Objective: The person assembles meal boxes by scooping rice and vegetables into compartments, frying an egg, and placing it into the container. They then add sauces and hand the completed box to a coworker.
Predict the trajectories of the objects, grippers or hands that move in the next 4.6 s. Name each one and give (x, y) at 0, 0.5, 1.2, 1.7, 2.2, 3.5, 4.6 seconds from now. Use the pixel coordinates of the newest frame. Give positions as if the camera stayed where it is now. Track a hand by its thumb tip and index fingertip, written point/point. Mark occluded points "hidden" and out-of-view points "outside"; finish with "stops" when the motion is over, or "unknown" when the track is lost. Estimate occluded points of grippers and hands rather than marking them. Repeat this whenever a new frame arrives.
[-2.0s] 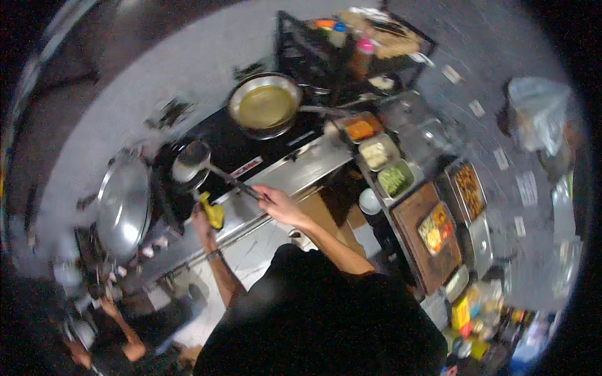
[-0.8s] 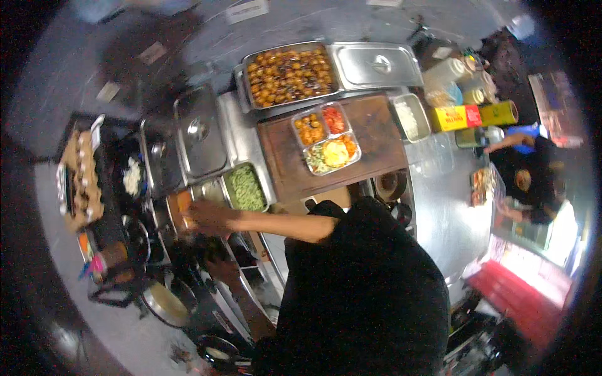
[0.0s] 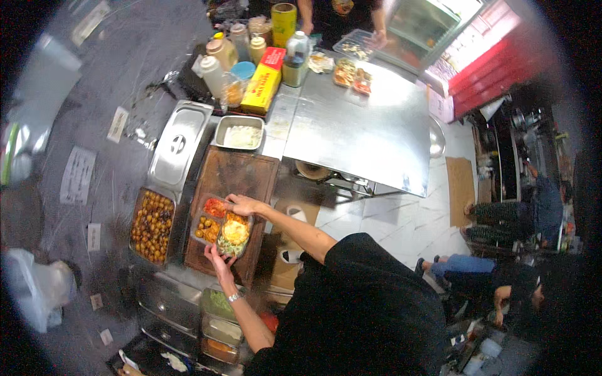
meal box with fried egg: (222, 227) (328, 169) (356, 121) (356, 121) (355, 128) (389, 105) (389, 105)
left hand: (212, 243)/(210, 243) (308, 179)/(298, 177) (323, 136)/(317, 136) (301, 172)/(297, 171) (342, 133)/(334, 128) (340, 160)/(331, 149) (319, 292)/(321, 292)
right hand: (223, 205)/(227, 201) (346, 164)/(344, 162) (377, 104)/(374, 105) (380, 88)/(379, 88) (380, 135)/(372, 139) (307, 125)/(303, 123) (285, 137)/(283, 132)

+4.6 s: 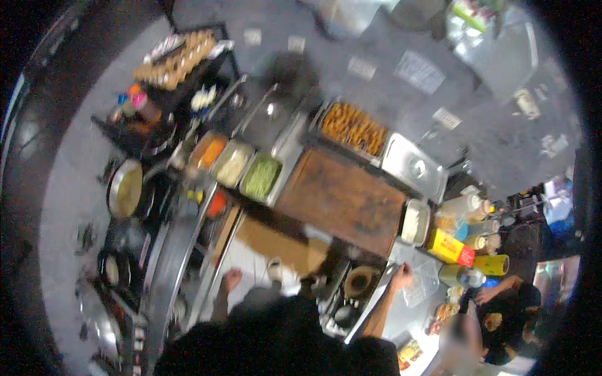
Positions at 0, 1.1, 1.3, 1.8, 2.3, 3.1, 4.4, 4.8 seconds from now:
yellow and dark grey cloth: (195, 196) (195, 196) (235, 210) (310, 184) (363, 272) (265, 234) hidden hidden
left hand: (241, 268)/(240, 269) (201, 198)/(197, 191) (232, 201)/(229, 195) (309, 188)/(303, 180) (359, 261)/(370, 260) (275, 221)/(269, 220) (261, 229)/(253, 232) (260, 230)/(252, 233)
right hand: (402, 263)/(405, 262) (331, 309)/(337, 304) (336, 338)/(339, 337) (341, 326)/(345, 324) (355, 321)/(357, 317) (362, 308)/(368, 304) (356, 293)/(356, 292) (352, 298)/(353, 296)

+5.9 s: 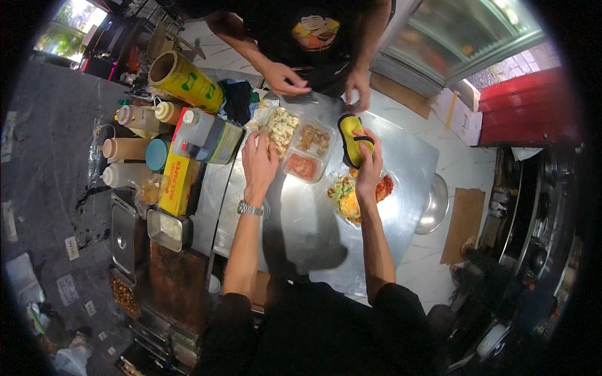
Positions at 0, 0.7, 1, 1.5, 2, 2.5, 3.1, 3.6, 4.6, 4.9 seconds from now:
yellow and dark grey cloth: (352, 139) (320, 128) (347, 133) (308, 129) (315, 156) (279, 119) (261, 159) (308, 127) (291, 119) (272, 114)
left hand: (271, 144)/(266, 132) (301, 116)/(296, 112) (299, 114)/(294, 112) (292, 118)/(285, 115) (269, 119)/(266, 110) (261, 150)/(260, 140) (236, 153)/(236, 145) (265, 138)/(263, 121) (266, 142)/(264, 127) (273, 141)/(274, 128)
right hand: (359, 145)/(356, 133) (322, 129)/(323, 124) (351, 130)/(350, 125) (309, 140)/(309, 127) (315, 153)/(315, 145) (288, 132)/(280, 112) (281, 172)/(259, 164) (312, 147)/(306, 126) (292, 126)/(289, 114) (272, 121)/(269, 110)

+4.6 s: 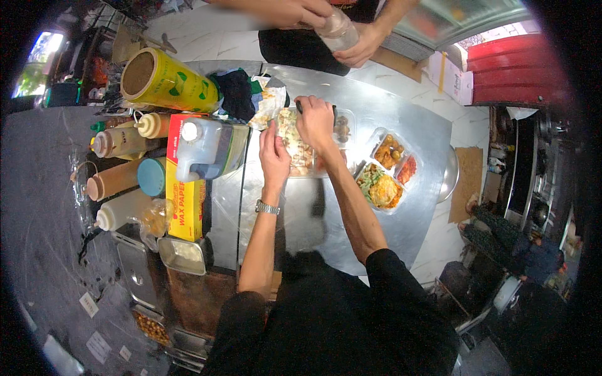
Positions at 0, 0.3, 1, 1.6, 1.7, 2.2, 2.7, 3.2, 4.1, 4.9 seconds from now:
yellow and dark grey cloth: (302, 106) (277, 102) (333, 83) (448, 136) (448, 158) (356, 235) (298, 268) (225, 334) hidden hidden
clear plastic lid: (253, 215) (253, 215) (253, 215) (253, 215) (253, 215) (253, 215) (253, 215) (253, 215) (314, 258) (317, 280)
left hand: (279, 137)/(274, 120) (286, 135)/(286, 119) (284, 140)/(280, 125) (276, 153)/(261, 139) (280, 174)/(266, 161) (330, 254)/(330, 244) (275, 308)/(270, 300) (229, 324)/(219, 319) (295, 279)/(291, 271) (287, 288)/(287, 289)
right hand: (304, 114)/(298, 100) (280, 111)/(275, 99) (332, 89)/(324, 75) (436, 145)/(439, 131) (433, 166)/(437, 151) (340, 247)/(342, 228) (309, 254)/(297, 245) (240, 317)/(233, 303) (330, 268)/(321, 263) (366, 272)/(377, 265)

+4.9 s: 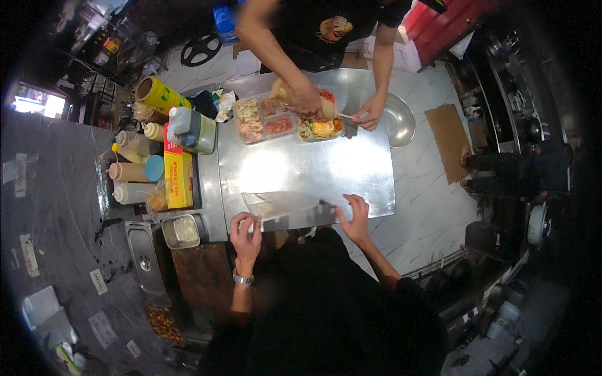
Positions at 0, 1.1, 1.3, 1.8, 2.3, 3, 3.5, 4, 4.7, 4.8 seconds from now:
clear plastic lid: (280, 207) (252, 188) stops
left hand: (257, 221)/(254, 217) (246, 224)/(242, 224) (245, 222)/(241, 222) (242, 223)/(238, 223) (245, 225)/(241, 223) (250, 231)/(250, 229) (236, 221)/(248, 216) (247, 226)/(241, 221) (280, 320)/(275, 318) (274, 321)/(271, 319)
right hand: (339, 209)/(345, 196) (366, 214)/(363, 214) (366, 212)/(363, 212) (362, 215)/(362, 213) (363, 214)/(363, 213) (375, 209)/(357, 211) (386, 202)/(371, 207) (370, 179)/(365, 176) (195, 208)/(209, 210) (193, 201)/(204, 201)

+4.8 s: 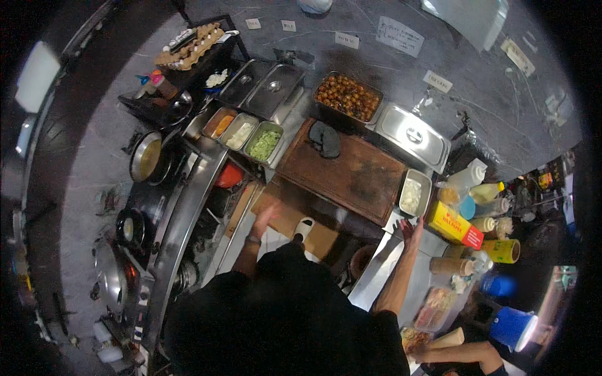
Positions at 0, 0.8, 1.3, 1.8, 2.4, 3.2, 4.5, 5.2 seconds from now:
steel pan of chopped onion: (415, 194) (412, 209) (365, 195) (272, 168) (210, 167) (208, 155) (210, 167) (259, 164)
left hand: (273, 203)/(272, 195) (243, 163)/(244, 158) (246, 160)/(235, 160) (257, 169)/(256, 168) (221, 181)/(213, 180) (214, 165)/(209, 168) (218, 187)/(222, 185) (241, 181)/(247, 177)
right hand: (421, 214)/(410, 216) (408, 233)/(408, 237) (372, 224)/(369, 225) (304, 177)/(311, 170) (236, 172)/(238, 171) (307, 196)/(304, 199) (334, 230)/(332, 231) (338, 242)/(335, 241)

